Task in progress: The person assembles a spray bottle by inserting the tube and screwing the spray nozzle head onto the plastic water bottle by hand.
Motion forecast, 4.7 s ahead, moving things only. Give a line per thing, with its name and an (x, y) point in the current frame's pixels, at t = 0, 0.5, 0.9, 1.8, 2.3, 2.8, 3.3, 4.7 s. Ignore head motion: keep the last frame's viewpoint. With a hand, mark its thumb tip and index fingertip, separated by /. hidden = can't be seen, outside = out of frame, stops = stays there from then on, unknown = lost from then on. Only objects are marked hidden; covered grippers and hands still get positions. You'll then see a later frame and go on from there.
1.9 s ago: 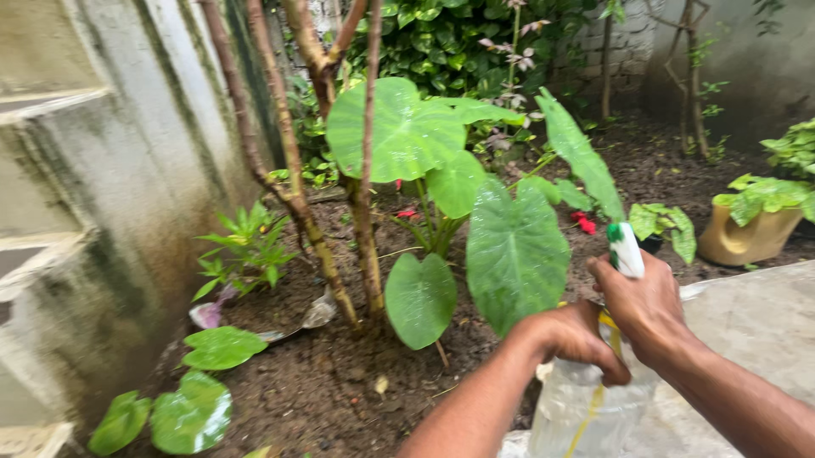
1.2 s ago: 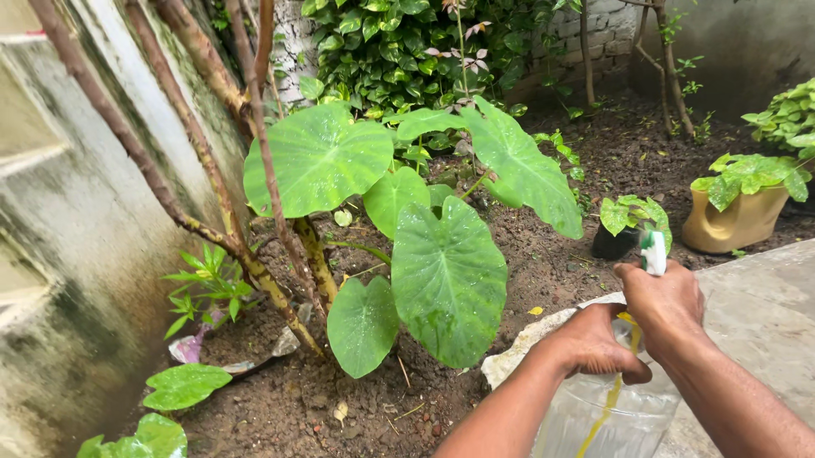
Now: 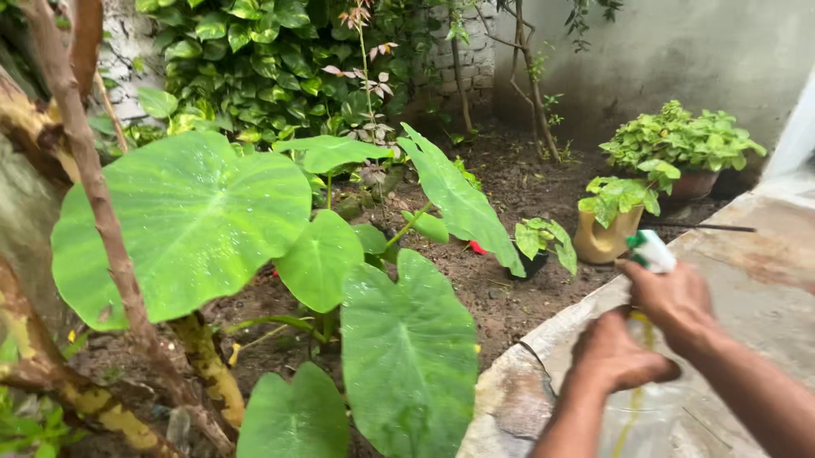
clear plastic spray bottle with white-green nozzle and yellow tube: (634, 405) (620, 390) (621, 395) (632, 400) (629, 399) (629, 398) (620, 387) (625, 363)
left hand: (680, 376)/(649, 324) (648, 361)/(618, 324) (652, 357)/(624, 320) (654, 358)/(639, 323) (653, 352)/(636, 321) (651, 351)/(639, 322) (648, 354)/(610, 302) (667, 343)/(631, 267)
right hand: (625, 267)/(640, 286) (590, 261)/(603, 266) (602, 260)/(610, 268) (603, 265)/(615, 273) (600, 264)/(607, 266) (594, 267)/(600, 265) (607, 262)/(610, 267) (618, 226)/(620, 222)

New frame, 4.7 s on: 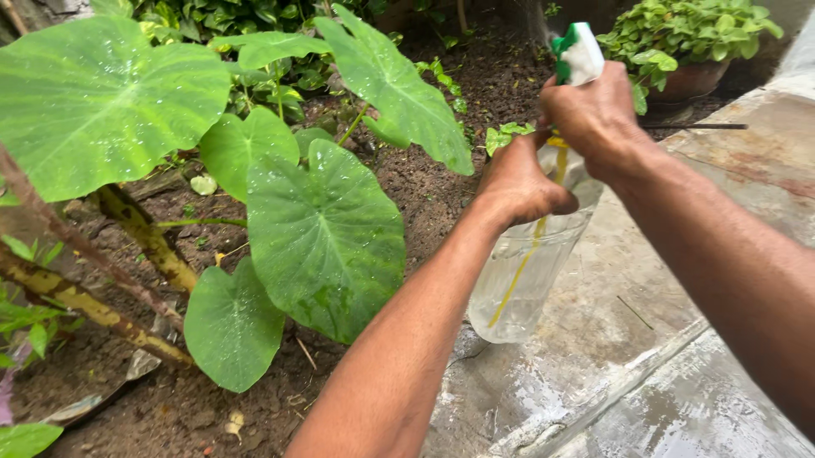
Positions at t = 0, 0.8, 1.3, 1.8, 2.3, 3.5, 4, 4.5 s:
clear plastic spray bottle with white-green nozzle and yellow tube: (537, 235) (556, 259) (544, 266) (545, 266) (547, 268) (529, 277) (536, 272) (545, 275)
left hand: (570, 211)/(558, 142) (581, 228)/(567, 168) (564, 244)/(562, 191) (559, 246)/(566, 193) (559, 248)/(571, 197) (548, 243)/(539, 189) (553, 245)/(556, 202) (566, 243)/(562, 195)
right hand: (548, 97)/(553, 94) (565, 123)/(573, 137) (560, 144)/(568, 151) (569, 146)/(588, 139) (565, 153)/(578, 142) (536, 148)/(553, 152) (547, 154)/(554, 150) (552, 147)/(557, 145)

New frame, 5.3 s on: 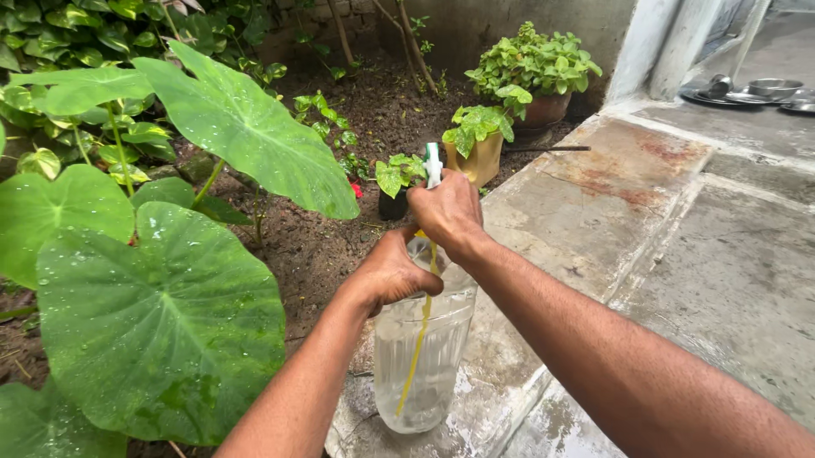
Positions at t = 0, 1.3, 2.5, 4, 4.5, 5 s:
clear plastic spray bottle with white-green nozzle and yellow tube: (427, 312) (427, 311) (428, 309) (429, 318) (428, 316) (423, 335)
left hand: (436, 288)/(438, 243) (436, 287)/(438, 244) (437, 280)/(434, 236) (441, 289)/(437, 237) (437, 292)/(432, 240) (434, 306)/(421, 249)

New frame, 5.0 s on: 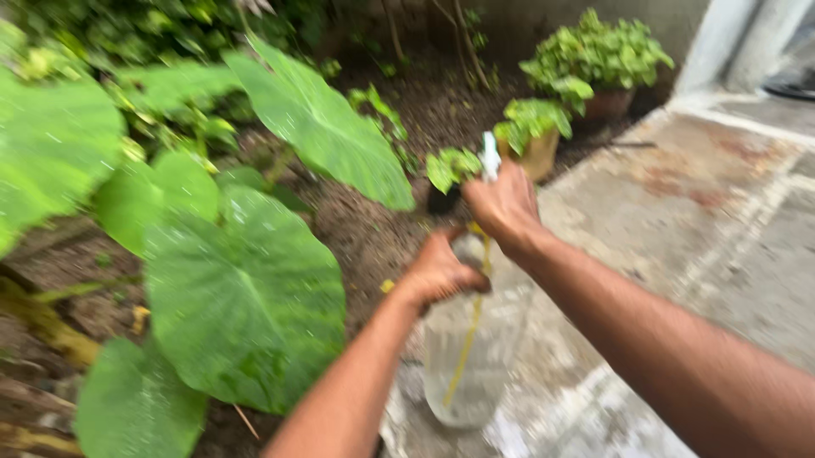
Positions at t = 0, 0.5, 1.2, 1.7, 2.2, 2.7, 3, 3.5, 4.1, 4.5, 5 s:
clear plastic spray bottle with white-green nozzle and yellow tube: (475, 316) (463, 294) (465, 254) (465, 241) (497, 237) (513, 272) (521, 248) (521, 230) (501, 223) (481, 218) (468, 211)
left hand: (490, 287)/(476, 232) (468, 285)/(462, 245) (461, 268)/(453, 232) (474, 259)/(469, 231) (498, 262)/(485, 226) (527, 253)/(500, 209) (532, 231)/(503, 185) (527, 205)/(505, 170) (503, 191)/(484, 170) (481, 191)/(458, 177) (473, 191)/(450, 162)
right hand: (471, 174)/(484, 168) (469, 183)/(485, 190) (457, 182)/(478, 188) (467, 186)/(476, 190) (493, 168)/(502, 158) (500, 165)/(501, 158) (512, 138)/(510, 127) (492, 131)/(489, 127) (458, 126)/(465, 130) (439, 133)/(442, 139) (428, 113)/(426, 114)

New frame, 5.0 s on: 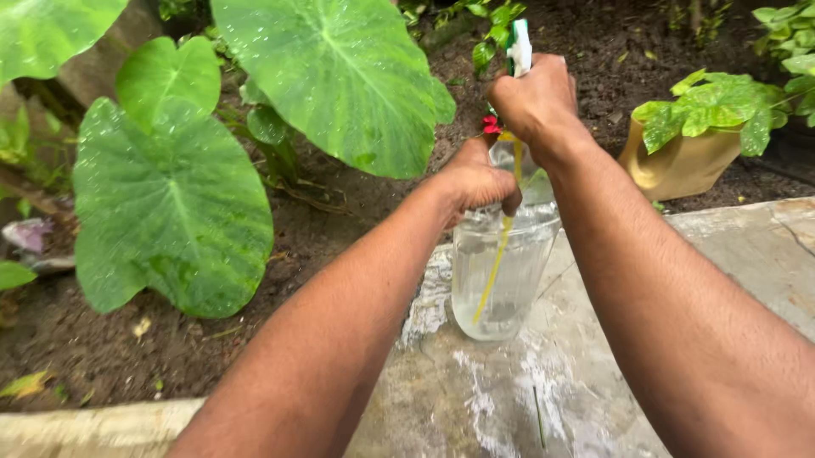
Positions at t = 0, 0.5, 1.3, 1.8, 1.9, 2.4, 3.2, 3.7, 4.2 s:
clear plastic spray bottle with white-green nozzle and yellow tube: (506, 226) (515, 236) (499, 224) (502, 234) (510, 235) (519, 240) stops
left hand: (515, 206)/(517, 157) (529, 189)/(530, 148) (497, 196)/(495, 144) (500, 205)/(503, 141) (516, 201)/(524, 138) (524, 210)/(534, 154) (520, 217)/(523, 158) (517, 213)/(518, 163) (516, 220)/(514, 164)
right hand: (504, 84)/(508, 85) (526, 85)/(531, 84) (488, 92)/(503, 82) (499, 100)/(515, 90) (514, 94)/(533, 89) (524, 101)/(536, 99) (514, 110)/(526, 97) (510, 113)/(515, 108) (509, 113)/(518, 104)

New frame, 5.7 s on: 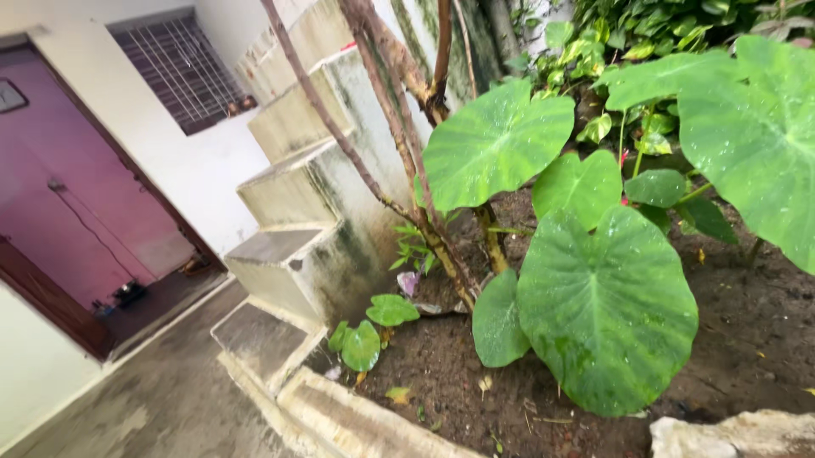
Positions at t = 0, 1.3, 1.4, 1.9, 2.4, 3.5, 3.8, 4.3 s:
left hand: (762, 368)/(749, 309) outside outside outside outside outside outside outside
right hand: (742, 239)/(756, 239) outside outside outside outside outside outside outside

